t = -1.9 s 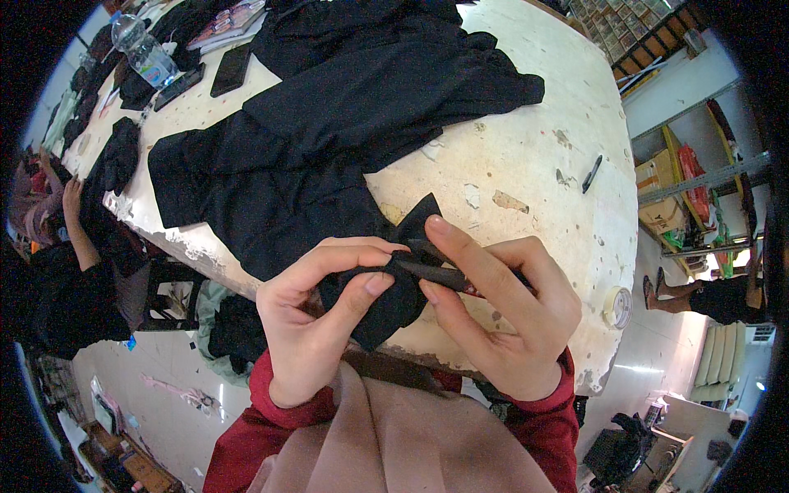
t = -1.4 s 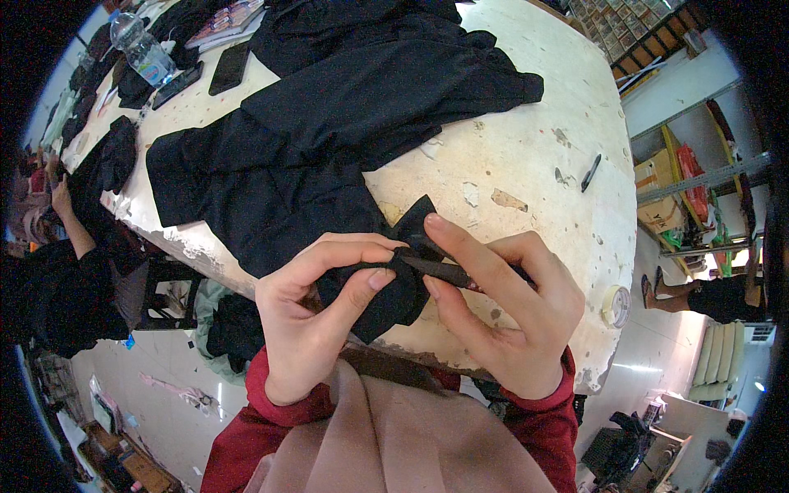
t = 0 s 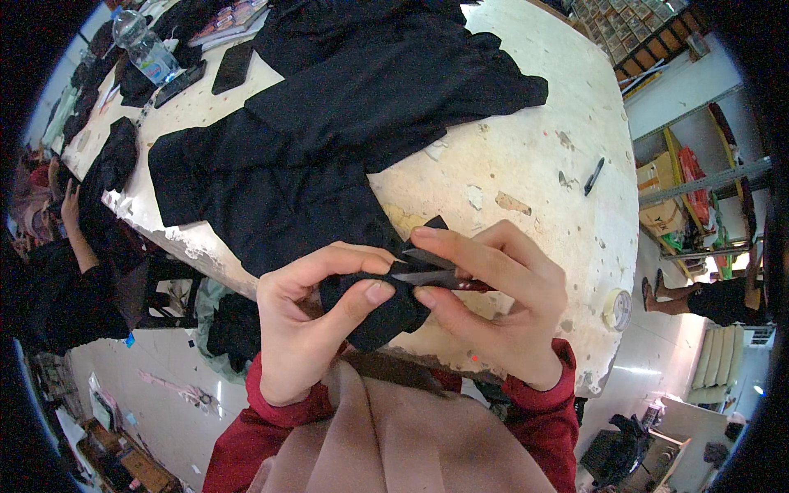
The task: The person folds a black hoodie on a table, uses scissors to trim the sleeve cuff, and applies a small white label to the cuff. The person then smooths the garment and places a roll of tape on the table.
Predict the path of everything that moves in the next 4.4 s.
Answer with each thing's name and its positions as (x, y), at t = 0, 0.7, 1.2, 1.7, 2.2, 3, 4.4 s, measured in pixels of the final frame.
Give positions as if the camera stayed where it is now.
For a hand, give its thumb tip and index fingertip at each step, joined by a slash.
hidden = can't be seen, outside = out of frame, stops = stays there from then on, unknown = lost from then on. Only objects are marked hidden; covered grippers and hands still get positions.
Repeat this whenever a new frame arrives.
red and blue thread snips: (449, 275) (465, 278) (502, 285) (414, 315) (464, 232) (525, 236) (508, 243)
left hand: (383, 290)/(383, 267) (389, 290)/(388, 267) (400, 284)/(400, 263) (390, 262)/(385, 251) (386, 252)/(375, 230) (413, 253)/(405, 238) (412, 262)/(384, 259)
right hand: (430, 293)/(421, 231) (447, 291)/(444, 229) (419, 281)/(429, 238) (416, 264)/(416, 226) (416, 227)/(414, 241) (441, 229)/(435, 224) (447, 230)/(437, 244)

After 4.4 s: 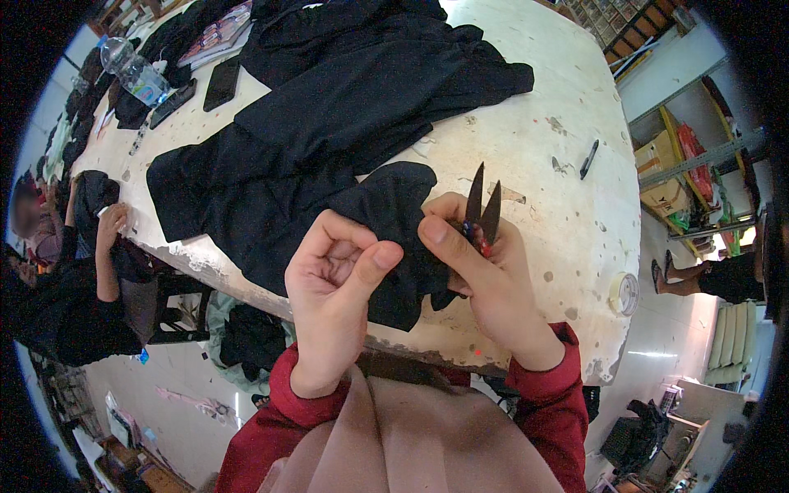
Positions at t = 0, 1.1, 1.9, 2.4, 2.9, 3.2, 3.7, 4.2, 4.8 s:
black long-sleeved garment: (325, 138) (338, 119) (333, 136) (342, 124) (348, 125) (347, 127) (349, 124) (344, 127) (343, 129)
red and blue thread snips: (478, 224) (544, 171) stops
roll of masking tape: (624, 293) (621, 279) (572, 295) (590, 281) stops
small white tape label: hidden hidden (604, 295) (509, 198) (476, 204) (467, 208) (477, 216) (462, 223) (463, 225)
left hand: (392, 252)/(366, 251) (454, 266)/(465, 246) (521, 274)/(537, 250) (449, 176)/(442, 167) (440, 184)/(459, 189) (457, 196)/(456, 184) (464, 218)/(470, 198) (445, 215)/(484, 189) (442, 218)/(445, 205)
right hand: (425, 218)/(419, 233) (616, 276)/(621, 282) (593, 294)/(600, 281) (505, 205)/(499, 191) (467, 218)/(478, 199) (459, 221)/(472, 196) (486, 204)/(476, 210) (465, 223)/(472, 210) (474, 226)/(473, 209)

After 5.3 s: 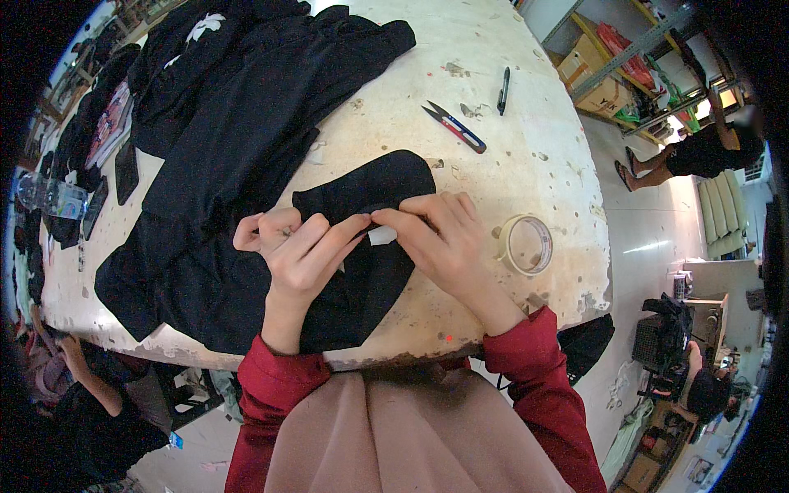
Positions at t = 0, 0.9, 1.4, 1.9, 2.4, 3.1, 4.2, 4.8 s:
black long-sleeved garment: (226, 187) (229, 184) (227, 188) (216, 195) (217, 207) (233, 216) (220, 218) (256, 214)
small white tape label: (382, 234) (377, 219) (380, 216) (401, 208) (395, 219) hidden (530, 274) (530, 274)
left hand: (356, 236)/(352, 226) (363, 226)/(355, 208) (365, 224)/(365, 209) (302, 229)/(273, 189) (239, 282)/(222, 255) (233, 300)/(210, 270) (123, 251)/(119, 252) (291, 286)/(293, 270)
right hand: (396, 231)/(387, 215) (385, 228)/(387, 216) (383, 227)/(390, 215) (454, 210)/(466, 167) (397, 216)/(405, 198) (485, 264)/(507, 219) (586, 119)/(566, 82) (576, 234)/(568, 250)

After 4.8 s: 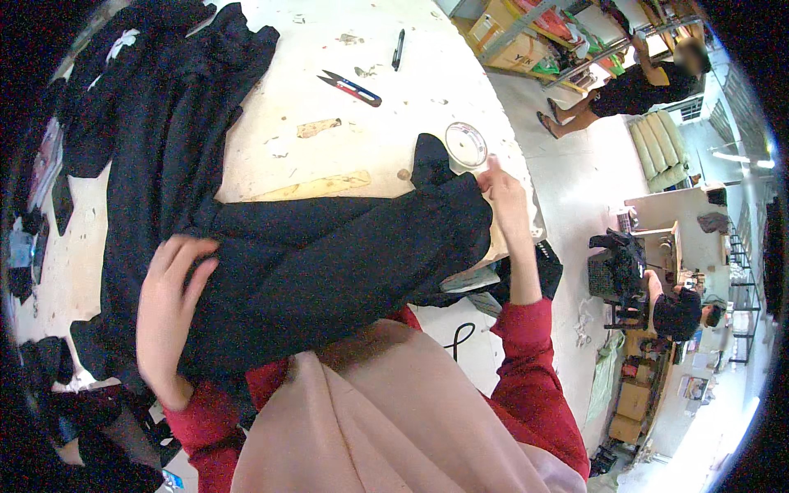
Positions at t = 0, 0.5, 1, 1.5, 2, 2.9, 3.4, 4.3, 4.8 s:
black long-sleeved garment: (166, 203) (151, 192) (142, 254) (151, 239) (161, 235) (168, 235) (168, 230) (139, 228) (151, 219)
left hand: (208, 264)/(208, 250) (215, 214)/(208, 200) (248, 298)/(226, 255) (182, 275)/(187, 254) (217, 308)/(215, 297) (228, 320)/(225, 312) (230, 335)/(226, 323) (182, 259)/(193, 275) (197, 274)/(183, 248)
right hand: (486, 164)/(483, 184) (509, 177)/(502, 173) (288, 259)/(260, 212) (344, 243)/(307, 241) (282, 335)/(273, 323) (310, 283)/(291, 262) (316, 284)/(310, 280) (226, 227)/(225, 248) (313, 155)/(307, 159)

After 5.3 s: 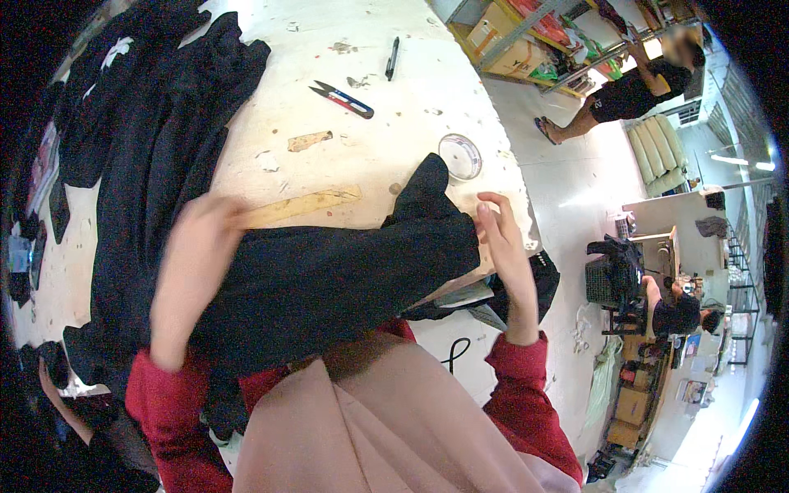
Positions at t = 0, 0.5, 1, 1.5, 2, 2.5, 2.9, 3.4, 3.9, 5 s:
black long-sleeved garment: (148, 216) (160, 209) (162, 206) (157, 203) (155, 203) (148, 200) (163, 181) (175, 165) (207, 176) (166, 207)
left hand: (240, 219)/(239, 212) (435, 176)/(427, 166) (428, 164)/(428, 138) (445, 191)/(454, 145) (463, 218)/(471, 188) (198, 237)/(193, 229) (202, 234)/(178, 221) (237, 174)/(233, 172) (165, 268)/(155, 230) (164, 343)/(165, 347)
right hand: (471, 212)/(477, 197) (483, 246)/(479, 234) (482, 257)/(473, 225) (485, 219)/(505, 206) (501, 215)/(523, 206) (562, 244)/(567, 237) (578, 248)/(581, 250) (500, 174)/(510, 179) (493, 164)/(515, 149) (231, 316)/(219, 308)

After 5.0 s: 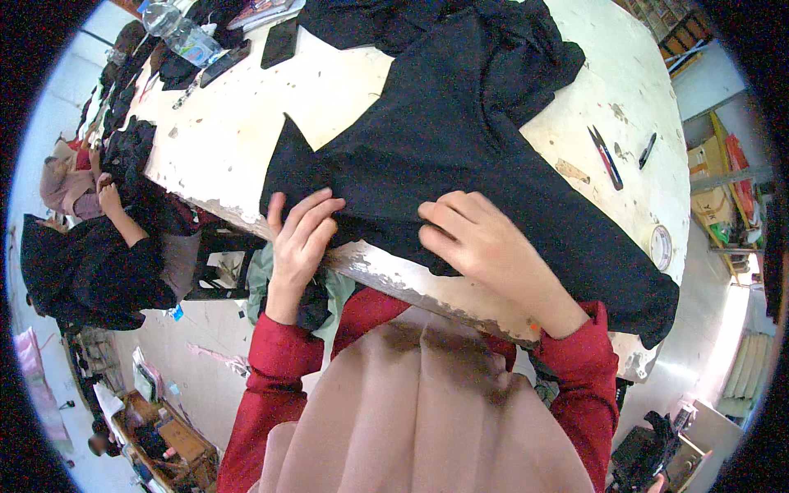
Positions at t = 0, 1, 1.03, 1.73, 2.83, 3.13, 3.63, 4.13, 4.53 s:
black long-sleeved garment: (432, 123) (453, 110) (456, 105) (461, 107) (471, 103) (473, 98) (503, 93) (476, 82) (524, 99)
left hand: (330, 223)/(331, 228) (350, 201)/(352, 183) (357, 199)/(355, 182) (422, 195)/(425, 186) (371, 187)/(374, 171) (366, 185)/(356, 168) (435, 200)/(458, 160) (334, 34)/(344, 20) (284, 140)/(298, 124)
right hand: (437, 256)/(432, 242) (467, 222)/(478, 206) (470, 218)/(480, 203) (453, 196)/(457, 196) (497, 206)/(500, 186) (503, 200)/(517, 187) (455, 206)/(469, 194) (621, 313)/(627, 305) (666, 340)/(675, 326)

